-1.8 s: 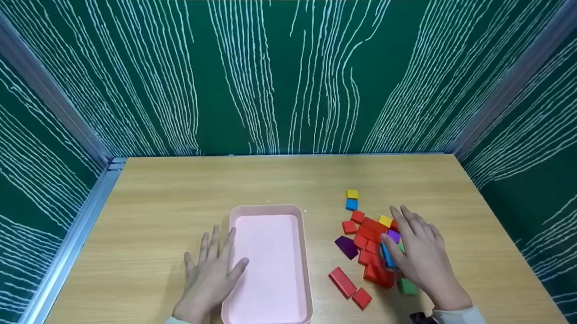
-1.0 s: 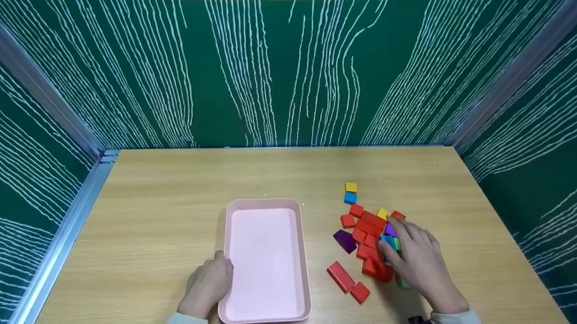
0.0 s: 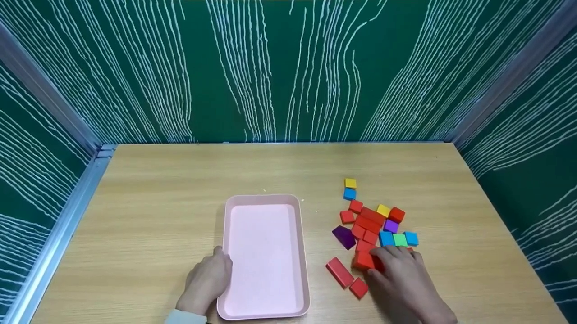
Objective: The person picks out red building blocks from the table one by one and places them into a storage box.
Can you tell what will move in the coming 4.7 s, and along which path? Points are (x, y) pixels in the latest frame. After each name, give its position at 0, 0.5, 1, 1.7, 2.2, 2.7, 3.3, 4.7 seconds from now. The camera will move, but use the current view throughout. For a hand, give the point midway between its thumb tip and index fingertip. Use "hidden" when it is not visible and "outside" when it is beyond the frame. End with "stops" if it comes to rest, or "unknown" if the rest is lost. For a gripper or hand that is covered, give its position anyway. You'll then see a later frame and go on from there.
red rectangular block: (366, 261) (298, 271) (280, 293) stops
red rectangular block: (340, 272) (340, 272) (340, 272) (340, 272) (340, 272) (340, 272) (337, 270) (279, 270)
right hand: (378, 261) (311, 270) (290, 296) (289, 296) (308, 281) (350, 265) (351, 273) (293, 269)

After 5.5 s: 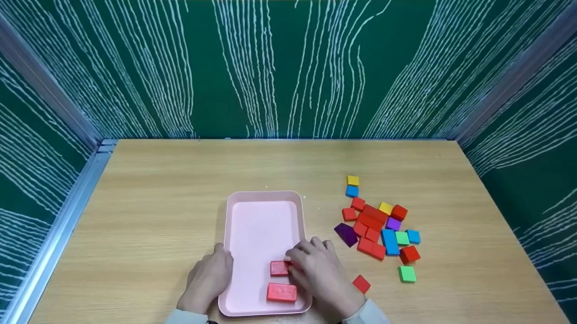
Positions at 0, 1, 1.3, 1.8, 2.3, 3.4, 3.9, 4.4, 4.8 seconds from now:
red cube: (409, 255) (409, 255) (412, 254) (411, 253) (405, 246) (293, 237) (287, 248) stops
right hand: (299, 260) (417, 241) (417, 248) (418, 252) (413, 243) (301, 236) (295, 246) (301, 244) (343, 236)

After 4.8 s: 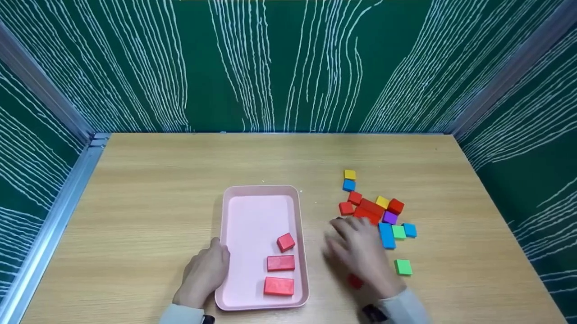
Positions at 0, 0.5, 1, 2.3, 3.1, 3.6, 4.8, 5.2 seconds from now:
small red square block: (374, 246) (374, 246) (375, 244) (300, 215) (284, 221) stops
right hand: (340, 229) (384, 234) (381, 242) (306, 214) (292, 221) (296, 218) (410, 200) (406, 202)

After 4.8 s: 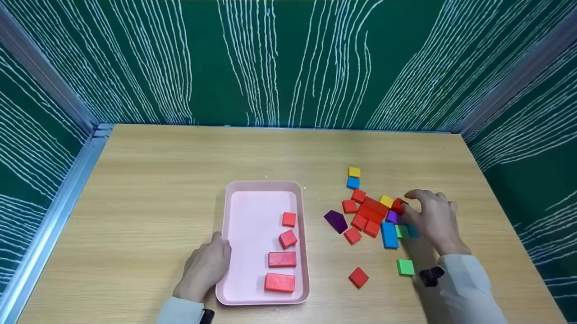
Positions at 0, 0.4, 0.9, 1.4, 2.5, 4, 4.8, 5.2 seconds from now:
red cube: (398, 206) (399, 205) (400, 200) (359, 192) (287, 199) stops
right hand: (416, 200) (410, 202) (412, 199) (370, 189) (297, 196) (358, 190) (358, 204) (356, 202)

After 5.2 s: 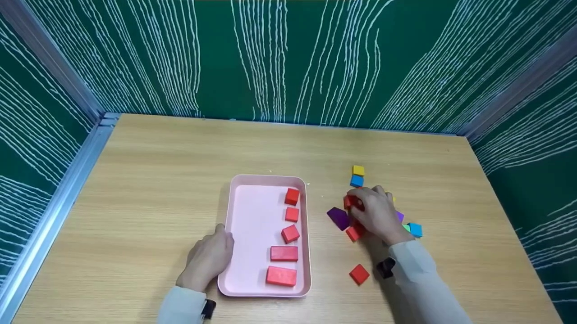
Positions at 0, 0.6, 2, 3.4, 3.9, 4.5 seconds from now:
small red square block: (350, 202) (303, 195) (276, 212) stops
small red square block: (361, 193) (361, 193) (361, 193) (361, 193) (361, 194) (334, 189)
right hand: (360, 200) (312, 194) (286, 210) (374, 190) (373, 191) (344, 188)

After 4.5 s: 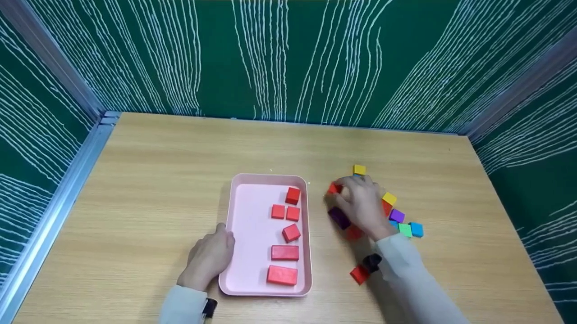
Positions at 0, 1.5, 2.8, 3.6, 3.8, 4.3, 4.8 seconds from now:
small red square block: (334, 188) (269, 231) stops
small red square block: (354, 232) (354, 232) (354, 232) (350, 229) (333, 227) (270, 242) (260, 254)
right hand: (345, 188) (280, 232) (367, 222) (360, 227) (342, 227) (279, 239) (268, 253)

